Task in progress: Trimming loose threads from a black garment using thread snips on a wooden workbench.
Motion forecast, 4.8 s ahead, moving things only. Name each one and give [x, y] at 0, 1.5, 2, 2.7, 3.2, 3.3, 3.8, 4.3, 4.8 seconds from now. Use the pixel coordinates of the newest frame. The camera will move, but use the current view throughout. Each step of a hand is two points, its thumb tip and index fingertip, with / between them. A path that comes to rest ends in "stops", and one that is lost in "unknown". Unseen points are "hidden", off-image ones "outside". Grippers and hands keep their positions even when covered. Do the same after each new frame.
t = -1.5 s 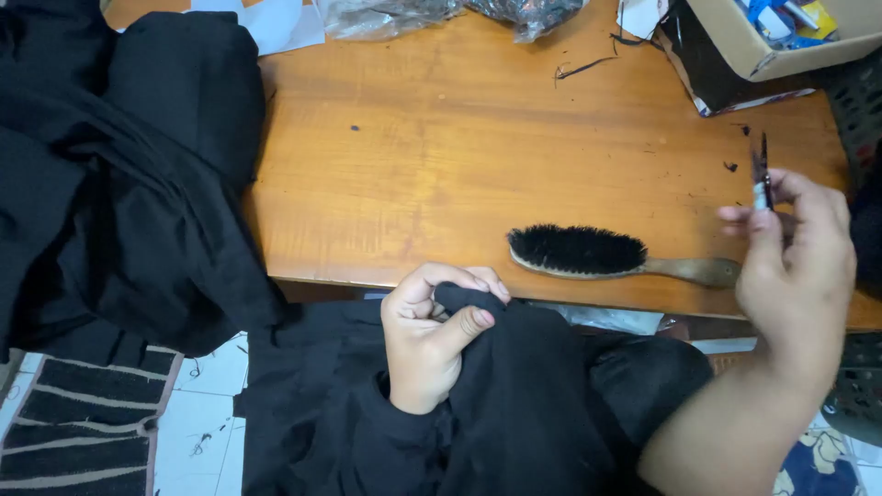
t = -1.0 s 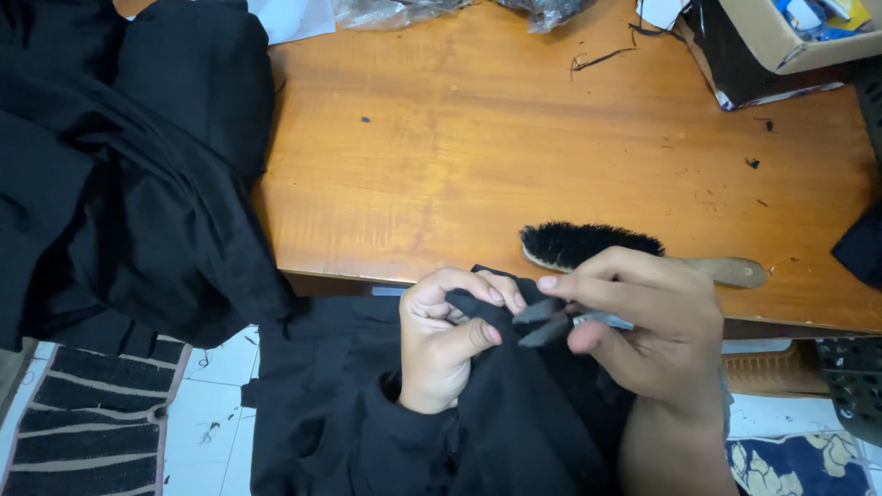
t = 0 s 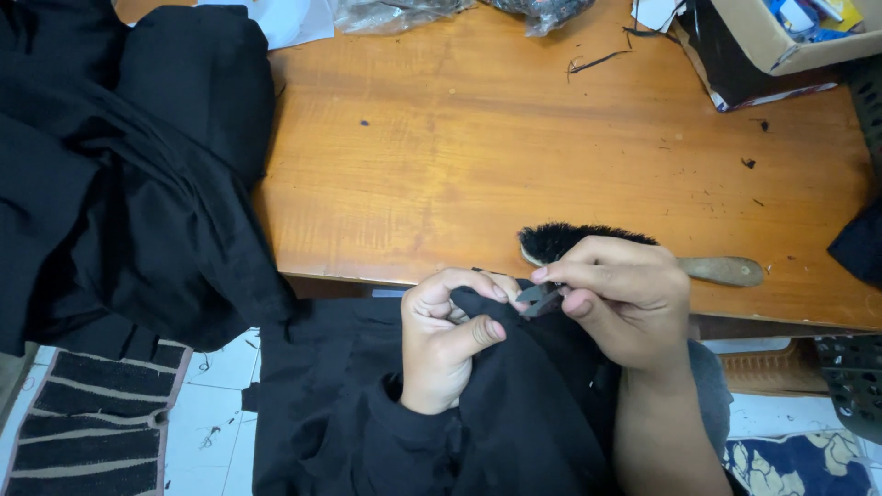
metal thread snips: [547, 298] [561, 323] [564, 323] [599, 309] [592, 310] [590, 312] [568, 294] [561, 290] [569, 276]
left hand: [512, 326]/[499, 299] [509, 325]/[496, 312] [514, 328]/[498, 310] [509, 330]/[496, 316] [512, 321]/[482, 249] [515, 319]/[495, 268] [518, 317]/[499, 293] [506, 296]/[498, 232] [502, 275]/[523, 278]
right hand: [567, 295]/[540, 277] [569, 330]/[562, 303] [573, 327]/[568, 308] [626, 309]/[589, 292] [519, 350]/[526, 326] [514, 354]/[531, 336] [529, 316]/[531, 314] [537, 291]/[527, 281] [539, 271]/[532, 277]

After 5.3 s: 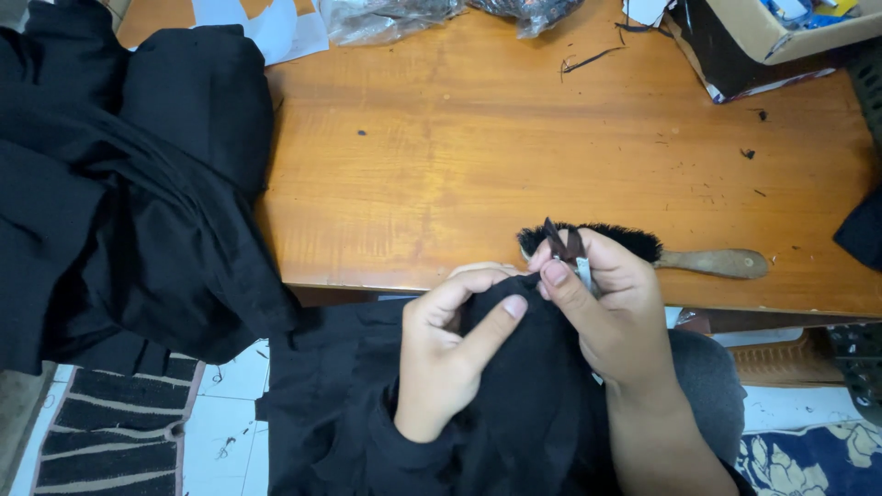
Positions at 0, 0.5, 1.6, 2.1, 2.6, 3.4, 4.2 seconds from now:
metal thread snips: [575, 258] [588, 271] [578, 269] [563, 240] [594, 289] [561, 314] [559, 276]
left hand: [520, 303]/[516, 285] [505, 297]/[501, 279] [518, 313]/[514, 285] [517, 295]/[518, 266] [535, 301]/[538, 279] [530, 306]/[532, 291] [516, 301]/[516, 282]
right hand: [547, 262]/[536, 267] [549, 264]/[542, 256] [529, 266]/[532, 284] [523, 259]/[527, 249] [544, 277]/[540, 271] [555, 284]/[543, 298] [567, 281]/[548, 245]

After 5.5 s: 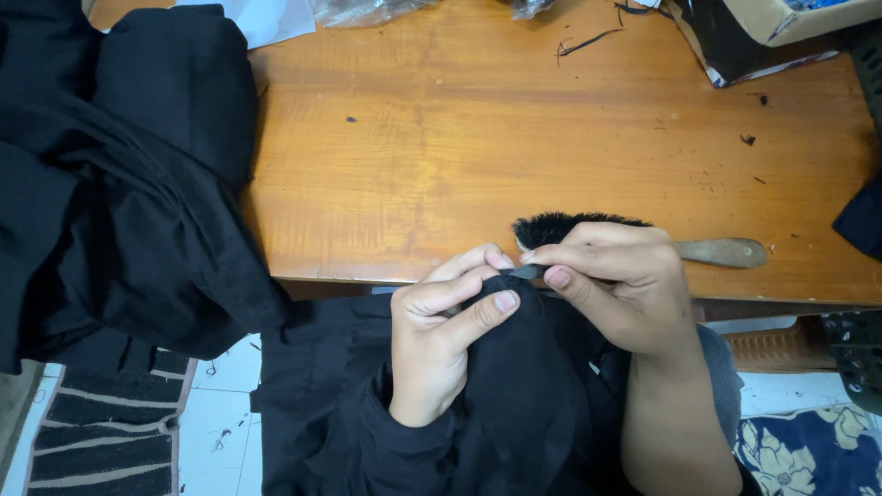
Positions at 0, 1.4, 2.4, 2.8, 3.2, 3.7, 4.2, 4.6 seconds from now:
metal thread snips: [532, 271] [529, 270] [525, 272] [523, 273] [520, 272] [567, 250] [613, 276] [600, 256]
left hand: [519, 295]/[520, 277] [517, 294]/[517, 268] [518, 290]/[514, 263] [514, 291]/[508, 262] [515, 290]/[509, 260] [514, 289]/[510, 272] [513, 291]/[516, 272] [505, 287]/[515, 283]
right hand: [546, 271]/[528, 256] [543, 272]/[525, 253] [539, 272]/[523, 252] [535, 270]/[519, 250] [534, 273]/[518, 252] [573, 250]/[549, 230] [559, 293]/[536, 229] [556, 235]/[535, 257]

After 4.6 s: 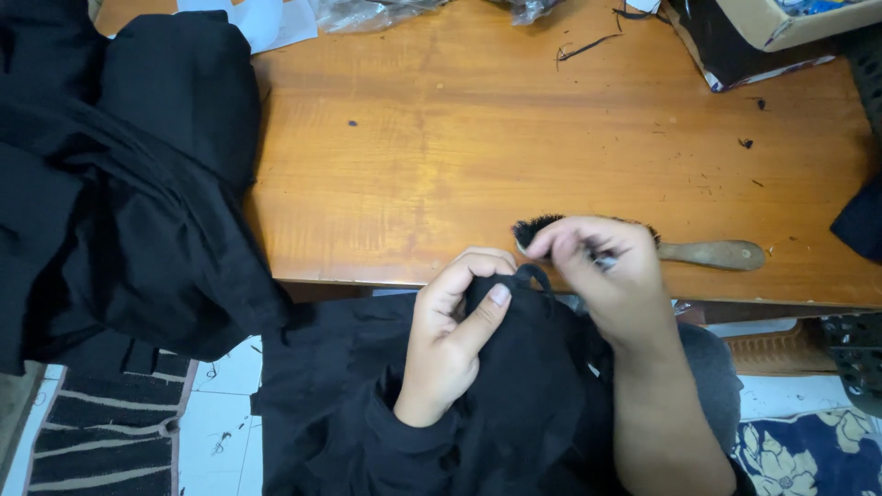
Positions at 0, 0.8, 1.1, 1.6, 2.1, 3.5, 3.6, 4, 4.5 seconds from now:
metal thread snips: [599, 256] [593, 273] [583, 270] [583, 269] [591, 260] [533, 301] [533, 301] [530, 293] [526, 291]
left hand: [506, 286]/[515, 282] [524, 297]/[521, 288] [502, 270]/[522, 281] [511, 275]/[521, 286] [522, 300]/[505, 252] [515, 290]/[515, 287] stops
right hand: [555, 235]/[535, 257] [531, 250]/[532, 283] [531, 243]/[529, 279] [530, 240]/[529, 281] [537, 250]/[537, 280] [562, 262]/[573, 300] [559, 263]/[574, 297] [561, 249]/[578, 297] [556, 249]/[573, 296]

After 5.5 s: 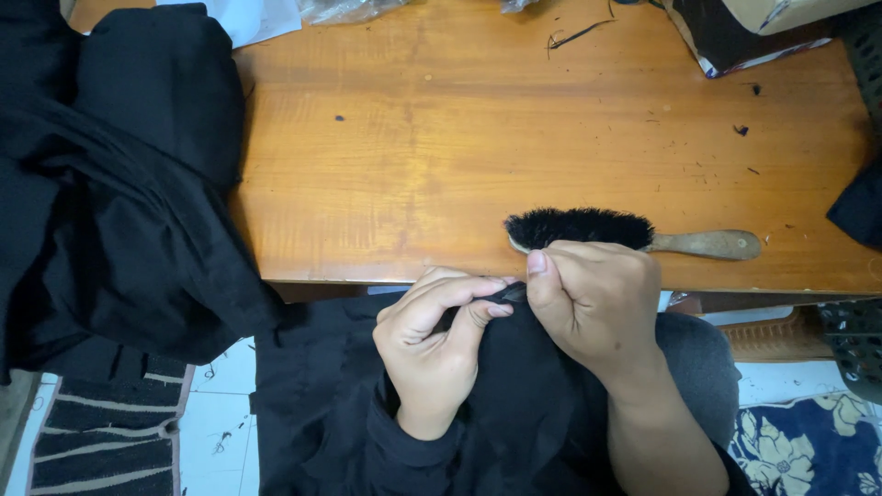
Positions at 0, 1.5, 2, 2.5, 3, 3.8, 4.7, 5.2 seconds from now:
metal thread snips: [515, 292] [515, 288] [516, 283] [515, 283] [513, 282] [511, 282] [545, 258] [591, 263]
left hand: [502, 287]/[502, 283] [503, 286]/[501, 284] [500, 285]/[498, 282] [508, 289]/[496, 282] [505, 286]/[496, 280] [504, 285]/[495, 282] [508, 289]/[500, 283] [499, 284]/[488, 238]
right hand: [542, 248]/[563, 298] [543, 247]/[560, 293] [539, 243]/[569, 296] [542, 243]/[563, 292] [537, 239]/[562, 293] [537, 241]/[561, 295] [561, 231]/[554, 278] [523, 279]/[582, 278]

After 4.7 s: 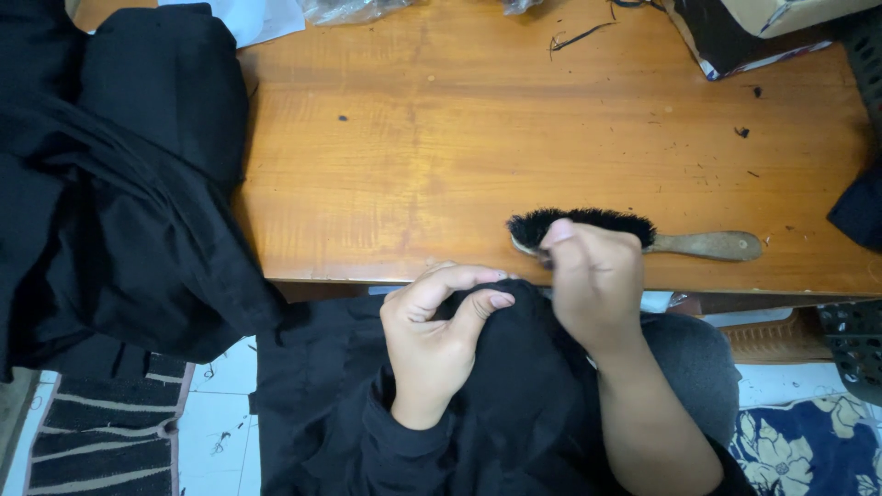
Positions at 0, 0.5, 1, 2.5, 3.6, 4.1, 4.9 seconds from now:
metal thread snips: [546, 256] [592, 260] [634, 245] [634, 282] [621, 259] [647, 235] [640, 251]
black garment: [521, 393] [525, 386] [513, 393] [517, 407] [490, 379] [467, 398] [468, 401]
left hand: [510, 287]/[502, 281] [501, 281]/[490, 236] [455, 266]/[475, 256] [500, 376]/[469, 343] [278, 256]/[352, 279] [373, 305]/[395, 259] [393, 325]/[403, 306]
right hand: [562, 230]/[554, 276] [525, 277]/[583, 275] [565, 262]/[612, 279] [566, 280]/[618, 303] [537, 274]/[607, 282] [567, 238]/[630, 253] [578, 243]/[619, 268]

